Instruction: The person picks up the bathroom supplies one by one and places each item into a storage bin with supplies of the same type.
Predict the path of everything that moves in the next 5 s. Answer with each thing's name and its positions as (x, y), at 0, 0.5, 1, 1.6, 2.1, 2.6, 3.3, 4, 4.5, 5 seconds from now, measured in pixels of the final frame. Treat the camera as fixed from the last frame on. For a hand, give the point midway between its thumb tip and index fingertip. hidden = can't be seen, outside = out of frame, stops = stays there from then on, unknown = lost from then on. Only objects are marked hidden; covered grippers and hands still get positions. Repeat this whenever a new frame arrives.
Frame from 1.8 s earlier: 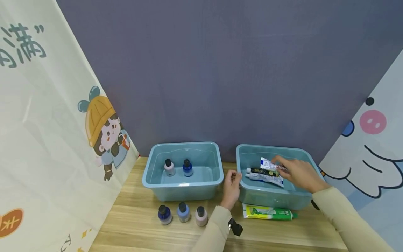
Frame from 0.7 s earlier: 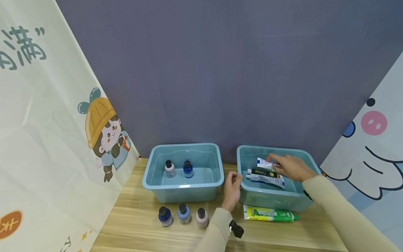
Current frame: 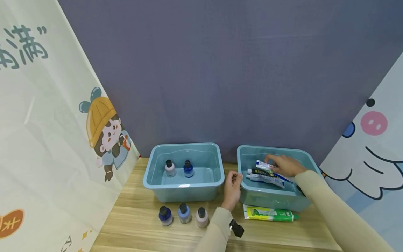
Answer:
right hand: (270, 168) (268, 170) (268, 169) (269, 172) (269, 169) (273, 166) (280, 172) (283, 188) (280, 208) (274, 217)

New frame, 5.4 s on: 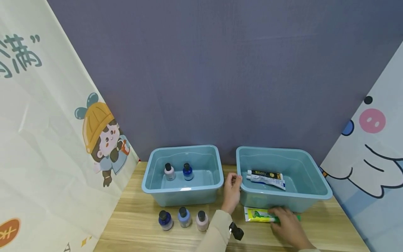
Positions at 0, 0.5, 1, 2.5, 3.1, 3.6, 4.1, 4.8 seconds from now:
yellow and green toothpaste tube: (271, 216) (271, 216) (273, 220) (274, 224) (275, 225) (276, 224) (279, 222) (280, 219)

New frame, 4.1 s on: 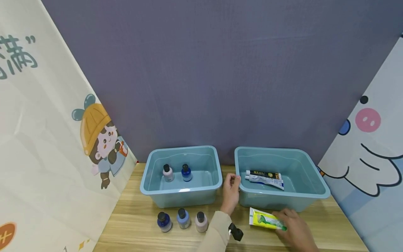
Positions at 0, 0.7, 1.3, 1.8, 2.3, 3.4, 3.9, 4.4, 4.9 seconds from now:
yellow and green toothpaste tube: (278, 222) (279, 219) (280, 216) (279, 211) (281, 206) (282, 194) (282, 188) (284, 182) (283, 176)
right hand: (277, 226) (278, 222) (279, 219) (279, 214) (282, 209) (283, 197) (278, 191) (284, 184) (283, 177)

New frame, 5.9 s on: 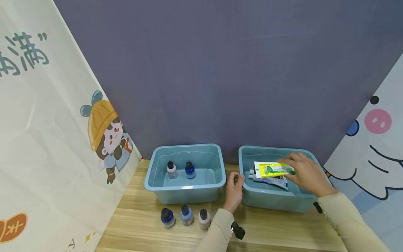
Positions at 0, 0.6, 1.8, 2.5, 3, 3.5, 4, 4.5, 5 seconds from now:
yellow and green toothpaste tube: (282, 169) (279, 169) (277, 167) (278, 167) (275, 183) (274, 186) (275, 188) (267, 205) (267, 205)
left hand: (245, 177) (246, 177) (245, 177) (246, 178) (242, 189) stops
right hand: (284, 171) (281, 171) (279, 169) (280, 170) (280, 185) (279, 189) (278, 187) (279, 182) (277, 182)

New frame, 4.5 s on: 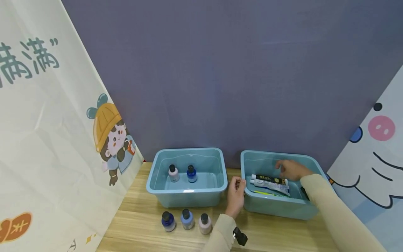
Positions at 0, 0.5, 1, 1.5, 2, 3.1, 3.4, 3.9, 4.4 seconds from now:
left hand: (247, 182) (247, 182) (246, 183) (244, 195) (239, 206) (182, 205) (177, 208) (167, 212) (168, 217)
right hand: (281, 174) (279, 174) (276, 178) (270, 177) (251, 174) (224, 177) stops

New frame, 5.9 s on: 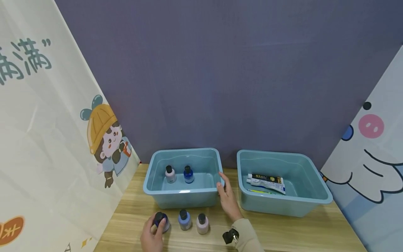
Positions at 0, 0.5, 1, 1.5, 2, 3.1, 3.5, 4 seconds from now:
dark blue bottle with black cap: (162, 222) (160, 219) (158, 215) (157, 211) (157, 208) (153, 196) (153, 191) (155, 184)
left hand: (161, 218) (159, 215) (157, 211) (157, 207) (156, 204) (152, 191) (152, 186) (154, 180)

